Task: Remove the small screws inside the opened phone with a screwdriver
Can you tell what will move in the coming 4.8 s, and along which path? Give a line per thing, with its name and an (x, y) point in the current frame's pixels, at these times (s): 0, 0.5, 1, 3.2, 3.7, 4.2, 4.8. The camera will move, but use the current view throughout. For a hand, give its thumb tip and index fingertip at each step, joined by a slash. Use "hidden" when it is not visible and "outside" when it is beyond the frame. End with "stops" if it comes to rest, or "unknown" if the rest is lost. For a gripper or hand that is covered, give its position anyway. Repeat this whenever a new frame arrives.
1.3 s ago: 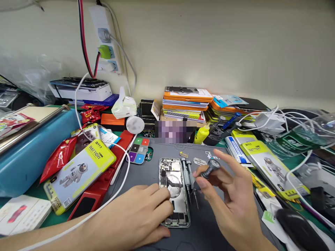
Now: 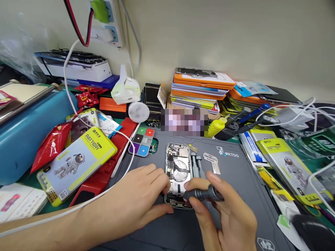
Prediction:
gray precision screwdriver: (203, 195) (195, 190) (186, 187) (188, 182) (190, 184) (194, 184) (188, 181)
left hand: (165, 204)/(163, 196) (171, 218)/(155, 198) (165, 206)/(152, 199) unknown
right hand: (198, 195)/(207, 170) (189, 190)/(191, 165) (183, 192)/(185, 170) (188, 184)/(193, 160) (187, 189)/(193, 164) (191, 186)/(199, 164) (184, 189)/(196, 165)

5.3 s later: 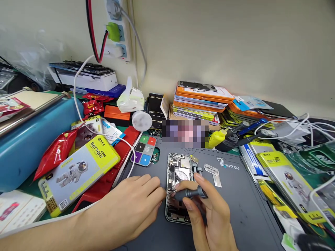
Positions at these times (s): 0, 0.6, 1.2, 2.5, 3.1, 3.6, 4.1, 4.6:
gray precision screwdriver: (189, 194) (190, 193) (185, 199) (182, 207) (191, 202) (193, 207) stops
left hand: (152, 197)/(158, 202) (153, 190)/(154, 197) (152, 191)/(153, 198) (153, 199)/(160, 202) (162, 203)/(165, 205) (161, 194)/(164, 201) stops
right hand: (186, 202)/(198, 178) (187, 197)/(194, 173) (185, 199)/(183, 181) (189, 214)/(178, 189) (188, 204)/(196, 180) (189, 212)/(196, 186) (191, 215)/(199, 189) (192, 213)/(199, 187)

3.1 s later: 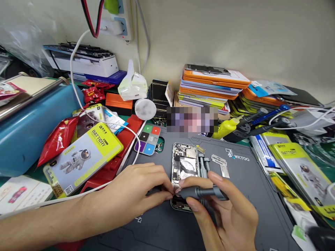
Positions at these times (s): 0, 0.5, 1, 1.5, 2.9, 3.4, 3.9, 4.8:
gray precision screwdriver: (202, 193) (203, 198) (203, 199) (203, 200) (191, 201) (192, 203) (184, 211) hidden
left hand: (168, 192)/(171, 194) (167, 184)/(170, 191) (166, 184)/(169, 191) (166, 185)/(169, 192) (167, 188)/(165, 191) stops
right hand: (196, 195)/(209, 171) (197, 202)/(208, 177) (199, 206)/(211, 180) (200, 204)/(212, 178) (193, 204)/(192, 182) (194, 205)/(190, 187) (186, 214)/(181, 215) (188, 220)/(182, 222)

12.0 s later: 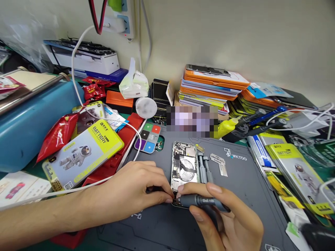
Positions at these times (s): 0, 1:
gray precision screwdriver: (201, 202) (213, 177)
left hand: (172, 196)/(173, 199) (176, 184)/(172, 188)
right hand: (194, 204)/(201, 185) (218, 176)/(228, 149)

